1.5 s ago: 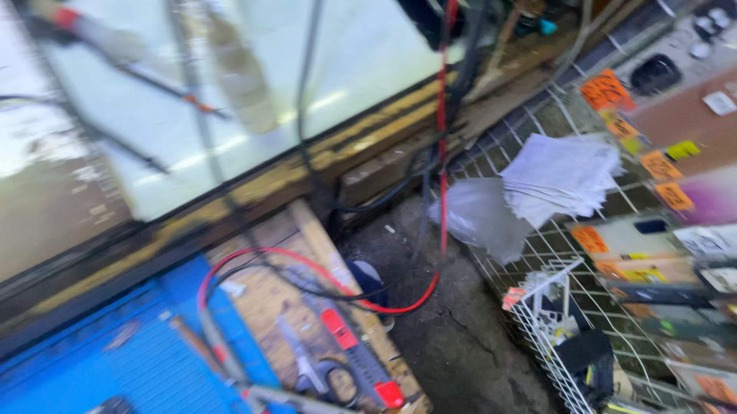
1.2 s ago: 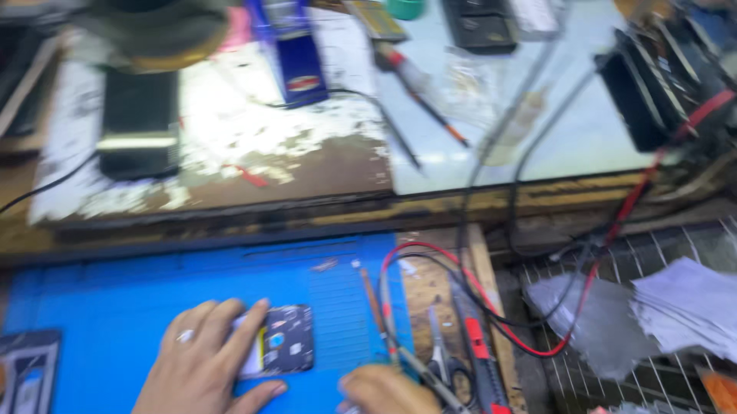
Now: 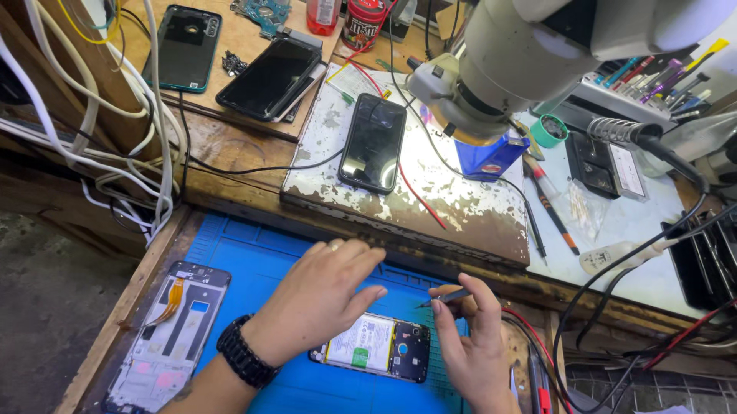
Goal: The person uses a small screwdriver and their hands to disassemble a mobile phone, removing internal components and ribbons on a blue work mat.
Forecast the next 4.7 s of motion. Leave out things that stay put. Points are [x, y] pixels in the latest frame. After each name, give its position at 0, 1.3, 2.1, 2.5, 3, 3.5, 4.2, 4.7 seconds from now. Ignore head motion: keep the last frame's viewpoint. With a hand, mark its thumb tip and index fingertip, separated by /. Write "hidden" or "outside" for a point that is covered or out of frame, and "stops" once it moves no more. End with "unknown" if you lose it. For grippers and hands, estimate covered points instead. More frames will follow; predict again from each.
small precision screwdriver: [449, 297] [371, 294] [314, 284] [322, 268] [313, 260] [300, 242] [333, 223] [328, 228]
opened phone with exposed white battery: [370, 344] [322, 332] [289, 321] [290, 314] [289, 301] [279, 293] stops
left hand: [382, 296]/[382, 258] [333, 336]/[322, 307] [302, 309]/[290, 298] [301, 308]/[289, 290] [292, 284]/[285, 274] [289, 273]/[281, 269] [267, 255]/[263, 258] [246, 256]/[253, 249]
right hand: [437, 307]/[464, 272] [370, 302]/[371, 281] [312, 294]/[299, 270] [320, 275]/[311, 251] [312, 267]/[302, 243] [310, 250]/[288, 208] [335, 232]/[337, 184] [330, 238]/[325, 196]

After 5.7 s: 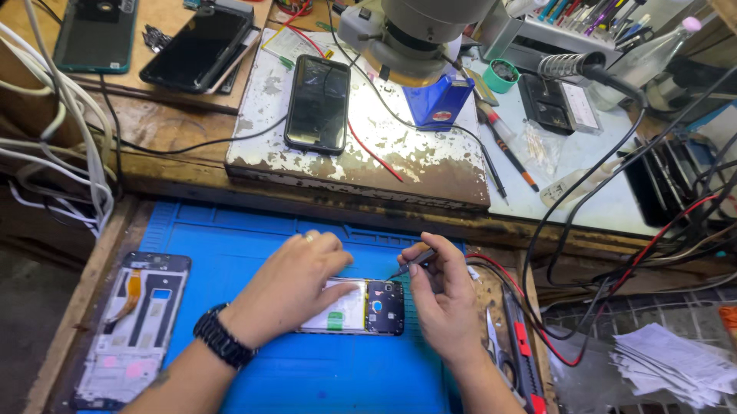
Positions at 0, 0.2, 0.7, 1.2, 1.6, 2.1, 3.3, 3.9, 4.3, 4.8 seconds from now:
small precision screwdriver: [415, 262] [414, 260] [412, 267] [415, 270] [410, 269] [408, 271] [438, 267] [432, 268] [431, 266] [426, 275]
left hand: [353, 291]/[345, 270] [339, 354]/[363, 277] [330, 343]/[362, 278] [334, 347]/[363, 280] [333, 345]/[360, 279] [348, 322]/[360, 265] [361, 273]/[354, 270] [363, 275]/[356, 272] [353, 274]/[348, 270] [367, 329]/[361, 296]
right hand: [412, 271]/[424, 236] [410, 270]/[422, 236] [401, 273]/[405, 249] [411, 272]/[416, 249] [414, 272]/[411, 247] [405, 280]/[406, 243] [435, 275]/[449, 233] [428, 276]/[437, 237] [427, 274]/[438, 236] [422, 280]/[421, 262]

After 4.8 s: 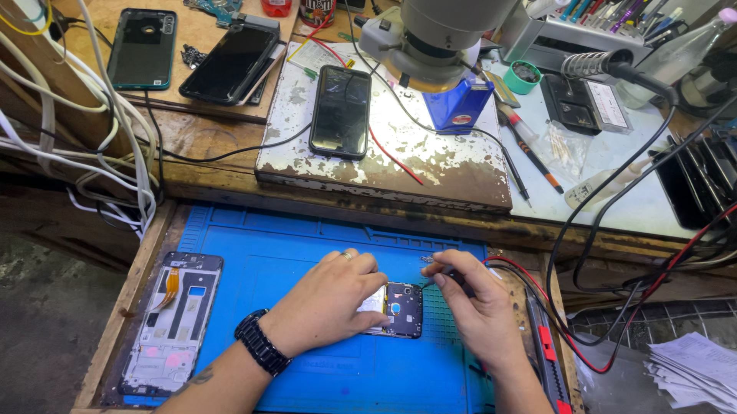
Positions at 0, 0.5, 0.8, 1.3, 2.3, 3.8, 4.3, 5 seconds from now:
small precision screwdriver: [441, 274] [437, 272] [438, 274] [439, 272] [443, 269] [440, 269] [433, 276] [423, 285]
left hand: [383, 326]/[376, 294] [377, 331]/[374, 296] [377, 332]/[376, 295] [376, 331]/[374, 296] [382, 312]/[374, 293] [375, 267]/[368, 266] [373, 268]/[366, 267] [379, 350]/[386, 291]
right hand: [437, 279]/[436, 261] [438, 274]/[435, 251] [437, 275]/[436, 249] [434, 277]/[435, 249] [441, 273]/[447, 239] [438, 277]/[453, 240] [429, 284]/[434, 250] [422, 296]/[416, 262]

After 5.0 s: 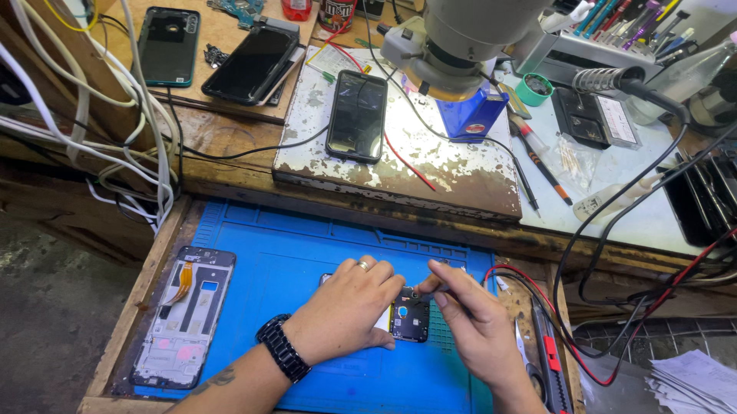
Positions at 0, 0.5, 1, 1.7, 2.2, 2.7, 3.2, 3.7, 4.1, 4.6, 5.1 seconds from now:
small precision screwdriver: [435, 287] [432, 288] [428, 286] [430, 278] [453, 280] [443, 279] [424, 283] [409, 284] [408, 283] [405, 278] [409, 283]
opened phone with exposed white battery: [375, 308] [367, 307] [367, 304] stops
left hand: [388, 351]/[398, 292] [379, 348]/[386, 292] [381, 346]/[391, 285] [383, 338]/[393, 275] [395, 298]/[394, 281] [379, 266]/[369, 270] [376, 267]/[368, 268] [378, 284]/[374, 278] [379, 294]/[374, 288] stops
right hand: [434, 298]/[429, 265] [429, 296]/[426, 265] [427, 296]/[425, 261] [430, 287]/[430, 254] [455, 288]/[472, 247] [440, 289]/[459, 250] [417, 293]/[426, 259] [408, 290]/[410, 265] stops

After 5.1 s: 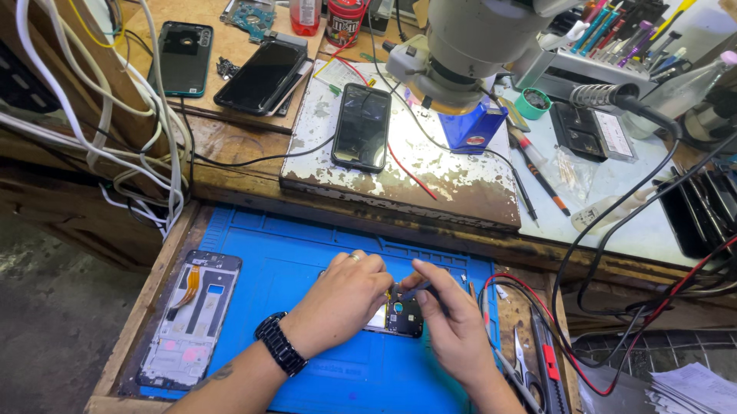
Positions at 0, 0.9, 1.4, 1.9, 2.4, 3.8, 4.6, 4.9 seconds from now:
small precision screwdriver: [415, 289] [416, 293] [418, 290] [421, 291] [426, 291] [418, 304] [420, 311] [417, 311]
left hand: [387, 297]/[380, 295] [390, 300]/[388, 296] [389, 303]/[384, 297] [390, 302]/[391, 297] [391, 308]/[387, 302] [372, 269]/[369, 276] [366, 267]/[361, 271] [366, 267]/[366, 269]
right hand: [413, 297]/[413, 268] [413, 305]/[417, 268] [419, 300]/[427, 260] [417, 304]/[426, 264] [419, 302]/[430, 263] [412, 317]/[419, 277] [416, 318]/[415, 293] [411, 323]/[414, 293]

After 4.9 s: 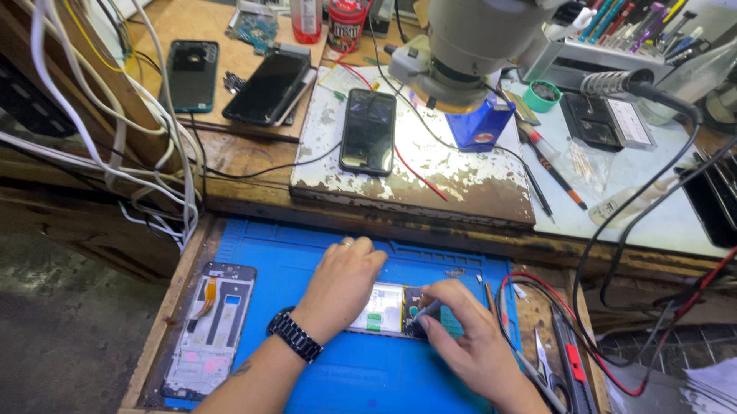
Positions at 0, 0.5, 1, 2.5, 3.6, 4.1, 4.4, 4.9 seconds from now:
left hand: [375, 269]/[375, 270] [381, 273]/[392, 268] [377, 266]/[378, 266] [389, 262]/[383, 262] [391, 322]/[387, 313] [390, 321]/[388, 315] [391, 323]/[388, 315] [389, 316]/[390, 312]
right hand: [422, 321]/[424, 291] [422, 326]/[421, 296] [414, 319]/[408, 294] [419, 317]/[415, 289] [418, 320]/[416, 285] [423, 317]/[425, 275] [423, 317]/[422, 275] [418, 327]/[408, 298]

